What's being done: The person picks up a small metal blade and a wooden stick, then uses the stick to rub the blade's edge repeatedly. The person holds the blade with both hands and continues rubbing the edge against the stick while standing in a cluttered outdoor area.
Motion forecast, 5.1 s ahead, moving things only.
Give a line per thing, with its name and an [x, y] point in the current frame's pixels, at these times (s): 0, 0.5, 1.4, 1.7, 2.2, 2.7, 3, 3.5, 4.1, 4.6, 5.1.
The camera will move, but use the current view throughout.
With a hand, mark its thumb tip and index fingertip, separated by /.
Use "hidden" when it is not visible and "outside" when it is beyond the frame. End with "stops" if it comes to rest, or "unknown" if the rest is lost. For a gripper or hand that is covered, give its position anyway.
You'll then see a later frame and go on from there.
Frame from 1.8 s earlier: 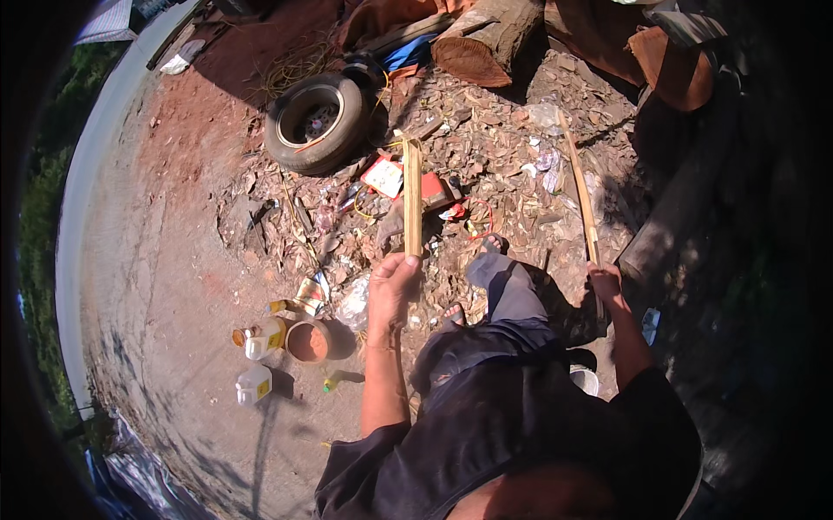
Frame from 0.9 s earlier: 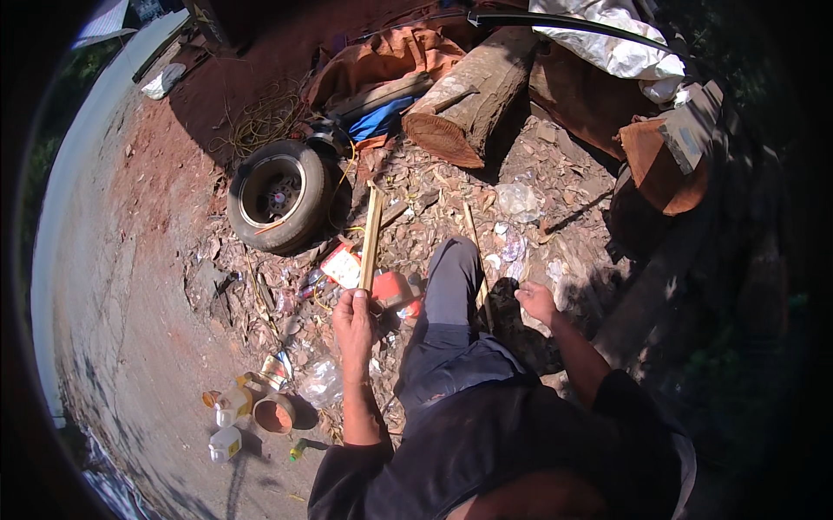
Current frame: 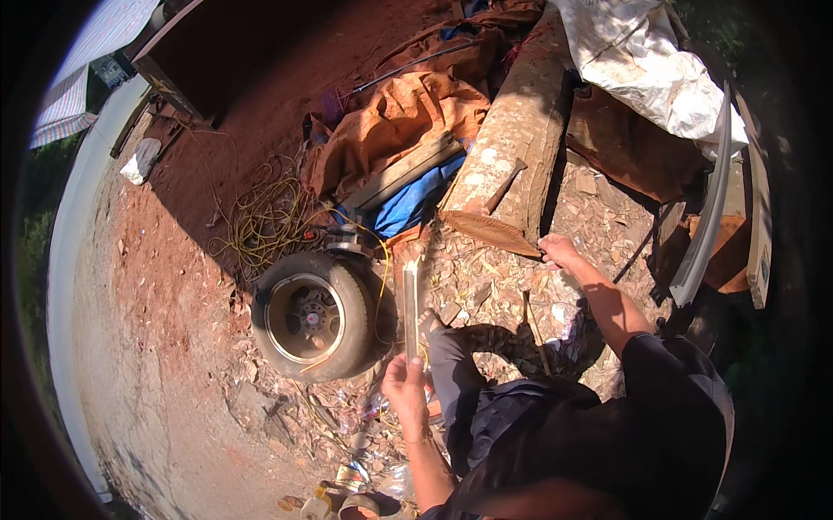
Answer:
short split bamboo strip: [411, 316] [336, 369] [311, 262] [301, 160] [300, 36] [309, 18] [303, 22] [301, 22] [282, 32] [292, 18] [297, 14]
wide metal chisel with wooden handle: [504, 187] [504, 187] [505, 187] [450, 117] [401, 21] [358, 50] [355, 48] [350, 51] [321, 66] [323, 40] [330, 30]
left hand: [416, 358]/[409, 356] [354, 396]/[353, 402] [332, 279]/[337, 286] [300, 182]/[309, 181] [309, 52]/[313, 58] [301, 43]/[318, 46] [299, 48]/[312, 50] [294, 51]/[311, 54] [276, 63]/[290, 63] [286, 44]/[298, 47] [286, 38]/[300, 43]
right hand: [537, 239]/[539, 246] [503, 212]/[514, 221] [501, 195]/[501, 202] [446, 124]/[445, 133] [395, 10]/[380, 22] [352, 37]/[343, 48] [353, 28]/[339, 42] [332, 35]/[328, 43] [302, 57]/[289, 66] [309, 29]/[305, 34] [315, 17]/[320, 22]

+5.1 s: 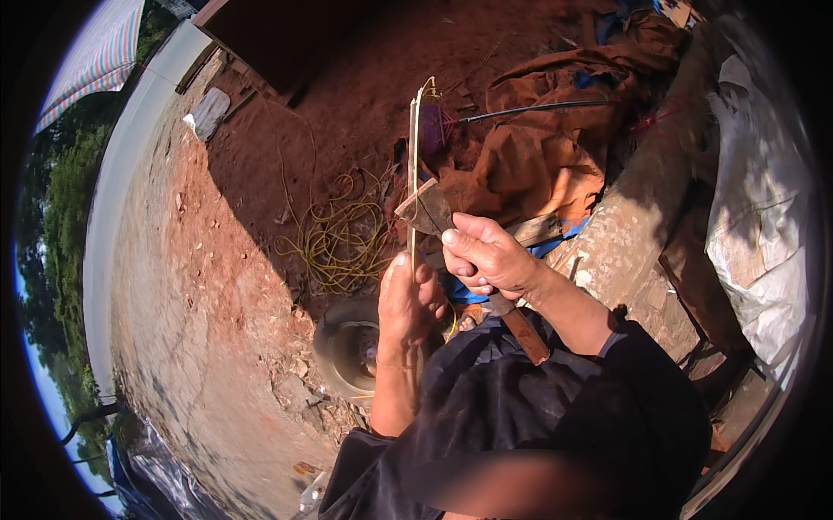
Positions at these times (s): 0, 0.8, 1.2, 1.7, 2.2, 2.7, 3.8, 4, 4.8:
short split bamboo strip: [414, 174] [370, 180] [323, 97] [267, 41] [279, 16] outside outside outside outside
wide metal chisel with wooden handle: [469, 266] [474, 204] [352, 148] [257, 88] [267, 46] outside outside outside outside
left hand: [397, 249]/[419, 274] [376, 231]/[397, 237] [315, 135]/[324, 134] [253, 69]/[262, 68] [261, 40]/[262, 44] outside outside outside outside
right hand: [447, 231]/[455, 245] [462, 154]/[440, 154] [340, 131]/[336, 132] [254, 77]/[254, 77] [269, 36]/[266, 39] outside outside outside outside

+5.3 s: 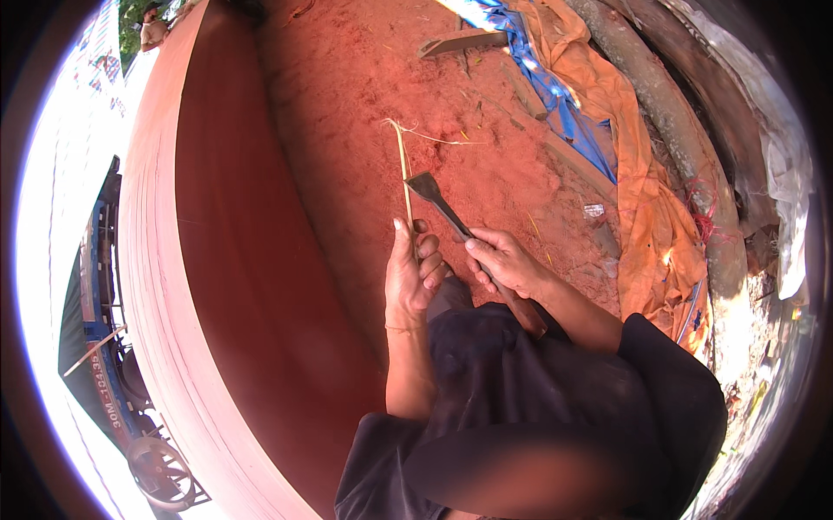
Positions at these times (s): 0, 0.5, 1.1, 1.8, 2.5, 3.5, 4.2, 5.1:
short split bamboo strip: [405, 182] [318, 84] [301, 12] outside outside outside outside outside
wide metal chisel with wooden handle: [471, 244] [370, 123] [324, 31] [300, 2] outside outside outside outside
left hand: [396, 222]/[421, 228] [312, 108]/[338, 112] [299, 29]/[308, 35] [284, 1]/[289, 5] outside outside outside outside
right hand: [468, 243]/[455, 244] [362, 113]/[364, 130] [317, 26]/[310, 32] [293, 3]/[296, 6] outside outside outside outside

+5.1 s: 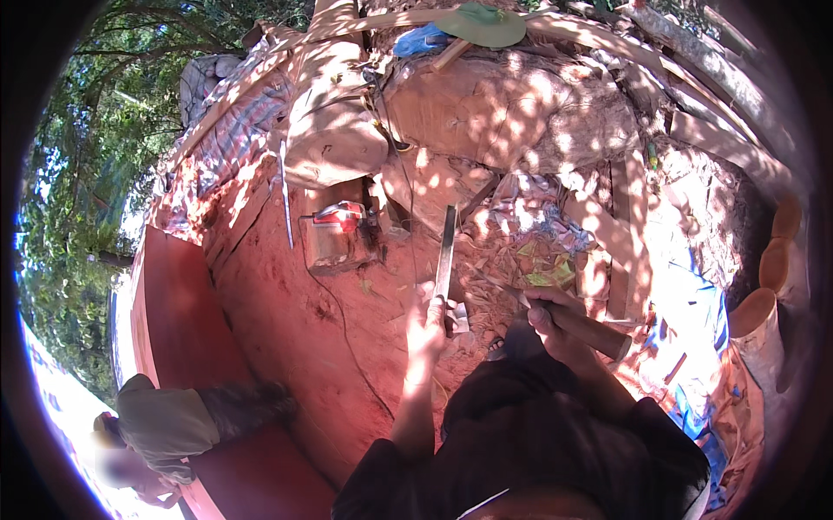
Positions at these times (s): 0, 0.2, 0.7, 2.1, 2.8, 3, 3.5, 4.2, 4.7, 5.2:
short split bamboo strip: [445, 255] [427, 213] [409, 157] [312, 138] [308, 131] hidden hidden hidden hidden hidden
wide metal chisel with wooden handle: [560, 315] [557, 233] [586, 133] [302, 83] [306, 92] [302, 106] [282, 101] [288, 99] stops
rectangular wooden club: [450, 55] [450, 55] [450, 55] [450, 55] [450, 55] [450, 55] [450, 55] [458, 48] [407, 36] [298, 55]
left hand: [435, 299]/[438, 288] [415, 255]/[414, 240] [391, 200]/[389, 186] [305, 155]/[303, 151] [302, 146]/[296, 141] [292, 110]/[272, 107] [290, 92]/[286, 97] [292, 90]/[292, 97] [300, 88]/[298, 92] [300, 86]/[298, 91]
right hand: [529, 312]/[528, 294] [547, 233]/[539, 224] [578, 116]/[569, 124] [289, 87]/[295, 95] [293, 97]/[299, 102] [289, 106]/[293, 108] [305, 105]/[306, 100] [453, 45]/[467, 48] [415, 44]/[428, 51] [318, 74]/[325, 62]

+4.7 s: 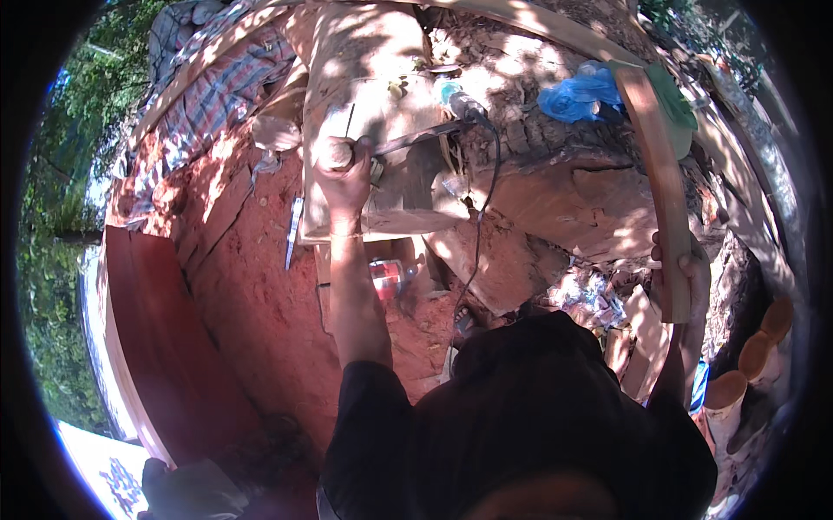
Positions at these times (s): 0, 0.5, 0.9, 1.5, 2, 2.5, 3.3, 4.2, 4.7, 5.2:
short split bamboo strip: hidden hidden hidden hidden [399, 476] [399, 476] [399, 476] [400, 469] [418, 482] [428, 478]
wide metal chisel with wooden handle: [344, 155] [336, 158] [343, 152] [351, 151] [359, 151] [481, 365] [466, 459] [477, 451] [482, 464] [497, 436]
rectangular wooden club: [661, 192] [426, 127] [591, 96] [669, 52] [464, 149] [527, 266] [461, 461] [478, 445] [476, 463] [471, 430]
left hand: [361, 142]/[356, 151] [363, 143]/[358, 153] [369, 138]/[364, 149] [373, 138]/[365, 148] [384, 147]/[379, 146] [516, 343]/[501, 348] [519, 462]/[507, 454] [411, 464]/[413, 465] [427, 484]/[431, 484] [444, 472]/[453, 473]
right hand: [681, 249]/[664, 226] [506, 249]/[508, 187] [570, 52]/outside [628, 1]/outside [541, 241]/[542, 204] [566, 298]/[557, 283] [471, 444]/[471, 436] [480, 470]/[487, 445] [479, 481]/[482, 463] [497, 461]/[484, 436]

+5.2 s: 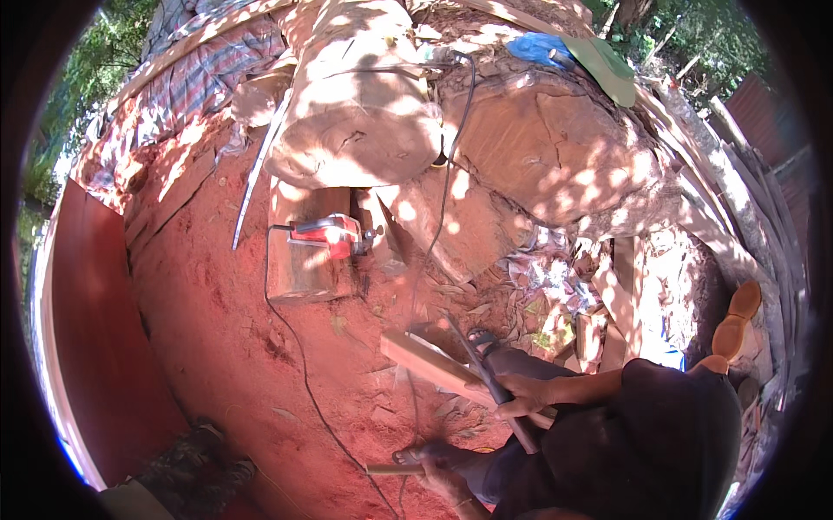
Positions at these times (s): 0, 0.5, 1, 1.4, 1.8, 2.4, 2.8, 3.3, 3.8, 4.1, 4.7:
short split bamboo strip: [396, 469] [531, 280] [457, 232] [435, 227] [467, 290] [480, 262] [481, 177] [490, 168] [463, 217] [499, 277] [551, 441]
wide metal chisel with wooden handle: [492, 381] [559, 260] [469, 193] [438, 193] [451, 254] [463, 233] [447, 166] [478, 146] [572, 127] [607, 176] [641, 350]
rectangular wooden club: [456, 374] [530, 227] [531, 189] [537, 54] [503, 45] [492, 53] [504, 48] stops
left hand: [417, 460]/[429, 462] [542, 310]/[543, 314] [506, 256]/[502, 257] [489, 234]/[477, 234] [507, 276]/[500, 282] [514, 253]/[511, 259] [510, 194]/[500, 203] [520, 189]/[520, 197] [513, 250]/[521, 242] [554, 305]/[551, 285] [599, 430]/[591, 414]
right hand: [499, 415]/[473, 386] [551, 294]/[535, 247] [544, 235]/[529, 184] [560, 77]/[544, 49] [515, 53]/[499, 40] [500, 59]/[486, 48] [481, 87]/[461, 96] [448, 103]/[427, 129] [567, 124]/[550, 128] [587, 164]/[577, 183] [623, 387]/[612, 403]

